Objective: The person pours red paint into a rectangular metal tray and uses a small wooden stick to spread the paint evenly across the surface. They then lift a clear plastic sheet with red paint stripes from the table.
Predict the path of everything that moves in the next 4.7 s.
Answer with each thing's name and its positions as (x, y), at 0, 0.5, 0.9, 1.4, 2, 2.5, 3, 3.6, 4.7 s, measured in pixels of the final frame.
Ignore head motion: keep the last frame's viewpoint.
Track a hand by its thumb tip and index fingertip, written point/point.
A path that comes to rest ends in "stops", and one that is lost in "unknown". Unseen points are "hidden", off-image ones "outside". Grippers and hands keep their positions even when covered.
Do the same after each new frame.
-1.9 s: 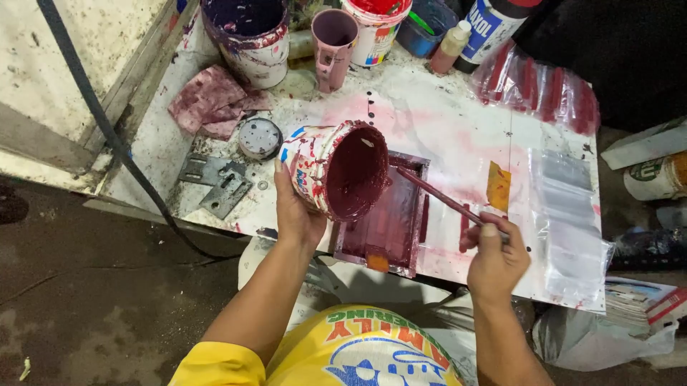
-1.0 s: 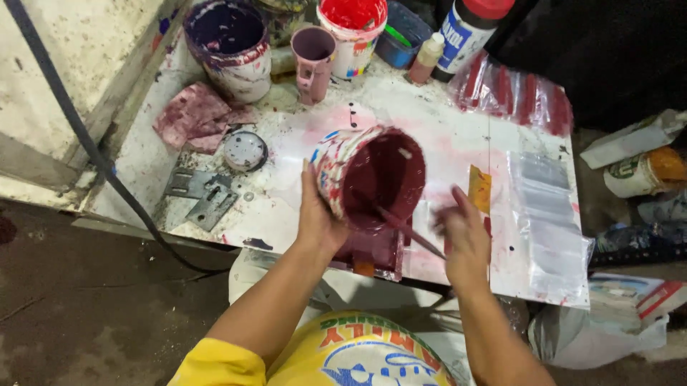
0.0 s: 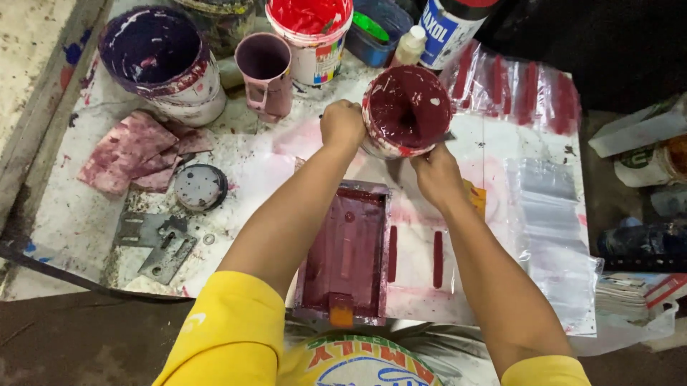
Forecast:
paint-coated stirring stick: (443, 162) (432, 120) stops
small orange paint squeegee: (341, 311) (341, 311) (341, 311) (340, 304) (342, 300) (340, 300) (341, 298) (360, 209) (354, 202)
left hand: (358, 111)/(359, 116) (324, 126)/(327, 121) (279, 286)/(281, 271) (322, 313)/(311, 269) (321, 313)/(313, 266) (322, 313)/(312, 264) (321, 312)/(311, 258) stops
right hand: (415, 160)/(418, 136) (438, 183)/(449, 160) (356, 318)/(353, 301) (348, 312)/(343, 304) (345, 304)/(349, 304) (345, 306)/(350, 310) (341, 302)/(349, 302) (368, 214)/(366, 207) (360, 204)/(359, 203)

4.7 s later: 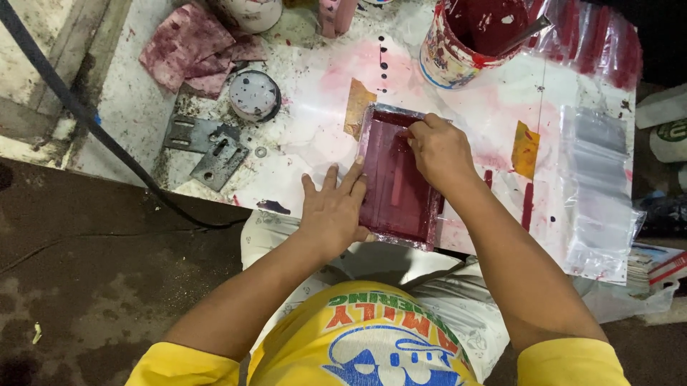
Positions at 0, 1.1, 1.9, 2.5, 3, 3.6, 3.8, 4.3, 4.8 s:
small orange paint squeegee: (407, 134) (402, 209) (403, 148) (409, 192) (407, 130) (396, 210) (411, 178) (405, 130) (396, 209)
right hand: (413, 136)/(412, 136) (407, 210)/(414, 211) (407, 154)/(412, 154) (413, 193)/(418, 184) (410, 130)/(413, 130) (402, 211)/(407, 212) (417, 184)/(422, 177) (407, 133)/(409, 128) (400, 212)/(406, 215)

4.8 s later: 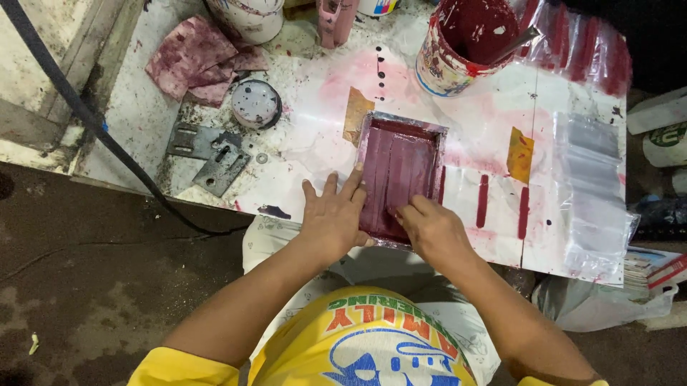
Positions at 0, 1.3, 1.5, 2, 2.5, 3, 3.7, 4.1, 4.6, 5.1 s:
small orange paint squeegee: (395, 213) (401, 215) (410, 163) (403, 157) (406, 207) (402, 137) (410, 179) (399, 131) (397, 219) (408, 139)
right hand: (399, 216)/(405, 219) (404, 217)/(408, 218) (413, 164)/(417, 157) (402, 159)/(408, 158) (406, 208)/(410, 201) (405, 139)/(406, 138) (415, 180)/(420, 173) (402, 135)/(403, 131) (400, 220)/(407, 226) (413, 140)/(415, 135)

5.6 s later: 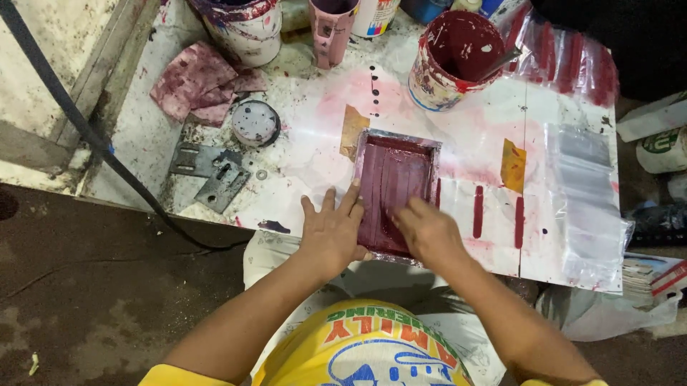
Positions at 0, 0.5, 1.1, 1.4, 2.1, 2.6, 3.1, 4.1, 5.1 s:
small orange paint squeegee: (392, 216) (401, 164) (391, 227) (402, 199) (393, 210) (405, 191) (386, 170) (397, 171) (412, 160)
right hand: (397, 219)/(399, 222) (404, 169)/(406, 162) (395, 229)/(401, 236) (407, 198)/(414, 195) (394, 216)/(402, 219) (409, 192)/(413, 187) (387, 173)/(390, 169) (400, 175)/(402, 172) (413, 162)/(418, 154)

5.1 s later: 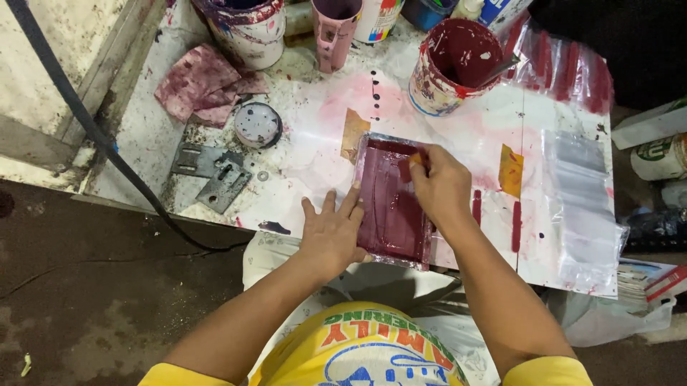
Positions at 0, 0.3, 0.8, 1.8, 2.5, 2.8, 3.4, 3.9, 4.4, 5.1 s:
small orange paint squeegee: (412, 163) (409, 160) (404, 150) (394, 242) (409, 160) (408, 160) (393, 146) (379, 196) (410, 186) (409, 171)
right hand: (413, 165)/(418, 157) (406, 163)/(414, 152) (409, 156)/(410, 144) (398, 241)/(406, 249) (407, 162)/(412, 153) (407, 164)/(411, 155) (397, 146)/(401, 147) (385, 198)/(389, 202) (415, 192)/(419, 186) (411, 176)/(416, 163)

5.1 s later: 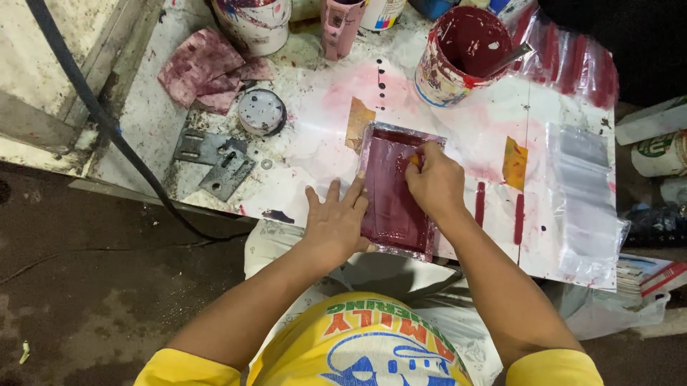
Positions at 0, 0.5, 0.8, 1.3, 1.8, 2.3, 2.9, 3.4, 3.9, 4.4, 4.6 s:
small orange paint squeegee: (412, 162) (407, 142) (401, 144) (401, 147) (407, 147) (402, 148) (400, 153) (406, 208) (413, 155) (410, 141) (405, 137)
right hand: (414, 167)/(419, 154) (415, 147)/(416, 141) (408, 148)/(410, 147) (407, 151)/(405, 150) (412, 153)/(411, 144) (408, 153)/(409, 149) (405, 156)/(408, 159) (409, 209)/(412, 204) (411, 158)/(419, 148) (417, 144)/(414, 135) (410, 135)/(411, 133)

